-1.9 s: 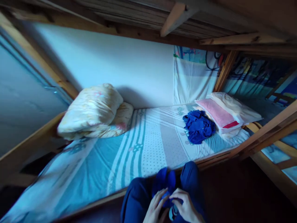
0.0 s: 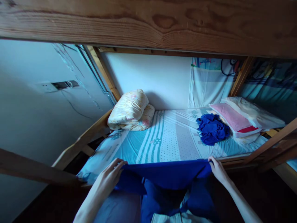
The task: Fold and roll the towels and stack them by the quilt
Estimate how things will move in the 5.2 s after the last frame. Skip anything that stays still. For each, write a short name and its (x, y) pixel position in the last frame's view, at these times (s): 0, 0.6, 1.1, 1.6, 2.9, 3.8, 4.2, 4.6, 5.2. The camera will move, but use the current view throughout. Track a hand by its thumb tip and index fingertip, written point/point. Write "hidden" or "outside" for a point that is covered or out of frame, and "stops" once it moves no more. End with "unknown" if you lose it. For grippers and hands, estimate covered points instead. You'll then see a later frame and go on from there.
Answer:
blue towel: (165, 174) (166, 160) (164, 146) (167, 153) (165, 144) (162, 141) stops
left hand: (123, 167)/(128, 165) (117, 152)/(117, 150) (114, 143)/(114, 144) (123, 148)/(126, 148) (131, 163)/(136, 160) (150, 156)/(151, 151) stops
right hand: (209, 162)/(207, 162) (215, 145)/(213, 146) (214, 135)/(211, 134) (207, 139)/(206, 138) unknown

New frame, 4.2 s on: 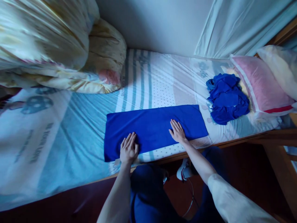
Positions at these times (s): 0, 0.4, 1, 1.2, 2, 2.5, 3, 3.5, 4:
left hand: (136, 144)/(136, 133) (136, 144)/(137, 133) (136, 143)/(136, 133) (136, 142)/(136, 133) (154, 132)/(155, 123) (123, 136)/(123, 126) (149, 121)/(148, 114) (137, 123)/(135, 115) (155, 134)/(156, 124)
right hand: (170, 129)/(170, 121) (193, 124)/(194, 116) (167, 132)/(168, 123) (166, 134)/(167, 125) stops

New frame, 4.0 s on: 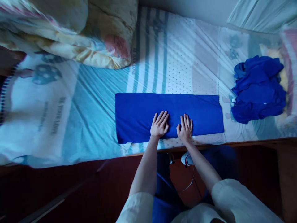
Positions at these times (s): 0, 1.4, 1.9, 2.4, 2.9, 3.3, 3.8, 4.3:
blue towel: (170, 116) (170, 116) (170, 116) (170, 116) (170, 116) (167, 117) (164, 122) hidden
left hand: (167, 123)/(169, 113) (166, 123)/(169, 112) (166, 123)/(169, 112) (167, 122)/(169, 112) (185, 140)/(183, 140) (178, 136)/(177, 139) (179, 133)/(180, 137) (172, 165)/(171, 167)
right hand: (179, 125)/(180, 115) (213, 96)/(213, 90) (172, 94)/(173, 91) (169, 96)/(173, 93) (167, 95)/(173, 93) (169, 95)/(174, 94) (169, 93)/(174, 94) (195, 88)/(196, 88)

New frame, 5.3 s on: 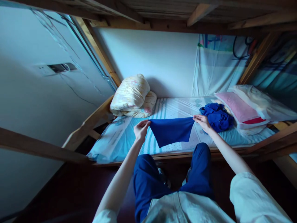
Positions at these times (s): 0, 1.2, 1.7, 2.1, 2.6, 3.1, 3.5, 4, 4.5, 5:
blue towel: (172, 130) (170, 114) (174, 133) (174, 133) (174, 135) stops
left hand: (151, 121)/(148, 120) (156, 115)/(153, 114) (163, 146)/(161, 143) (161, 146)/(161, 146) (163, 149)/(162, 149) (164, 141)/(163, 142) (163, 131)/(162, 132) (163, 127)/(164, 126) (163, 126)/(164, 126) (163, 125)/(163, 123)
right hand: (192, 118)/(192, 117) (187, 115)/(187, 115) (186, 143)/(184, 142) (188, 143)/(186, 143) (187, 148)/(186, 147) (185, 141)/(184, 140) (183, 131)/(183, 131) (183, 125)/(182, 124) stops

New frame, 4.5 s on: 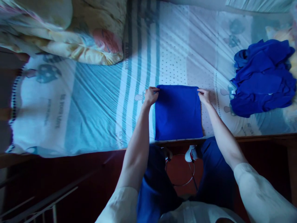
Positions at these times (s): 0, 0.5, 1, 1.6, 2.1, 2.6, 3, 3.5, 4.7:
left hand: (158, 92)/(160, 90) (159, 90)/(158, 82) (168, 97)/(164, 87) (161, 135)/(162, 123) (172, 109)/(169, 99) (166, 124)/(160, 114) (163, 136)/(158, 128) (157, 137)/(158, 136) (156, 142)/(155, 138)
right hand: (198, 91)/(195, 89) (196, 89)/(196, 84) (186, 97)/(189, 87) (188, 96)/(191, 86) (178, 104)/(180, 93) (180, 120)/(183, 109) (196, 132)/(198, 122) (201, 135)/(200, 133) (203, 137)/(202, 136)

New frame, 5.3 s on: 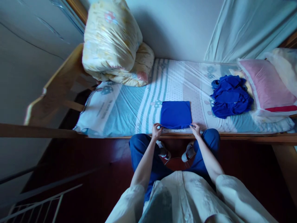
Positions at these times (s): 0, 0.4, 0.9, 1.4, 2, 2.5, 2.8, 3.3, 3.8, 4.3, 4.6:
left hand: (162, 126)/(162, 125) (161, 125)/(161, 125) (160, 126)/(160, 127) (162, 127)/(161, 124) (163, 130)/(166, 125) (161, 134)/(166, 131) (160, 131)/(164, 129) (160, 127)/(161, 125) (160, 128)/(161, 127) (160, 127)/(161, 126) (166, 129)/(167, 124)
right hand: (190, 125)/(190, 124) (191, 124)/(191, 123) (190, 125)/(191, 125) (191, 124)/(191, 122) (190, 128)/(187, 124) (194, 131)/(190, 130) (193, 128)/(189, 126) (190, 125)/(190, 125) stops

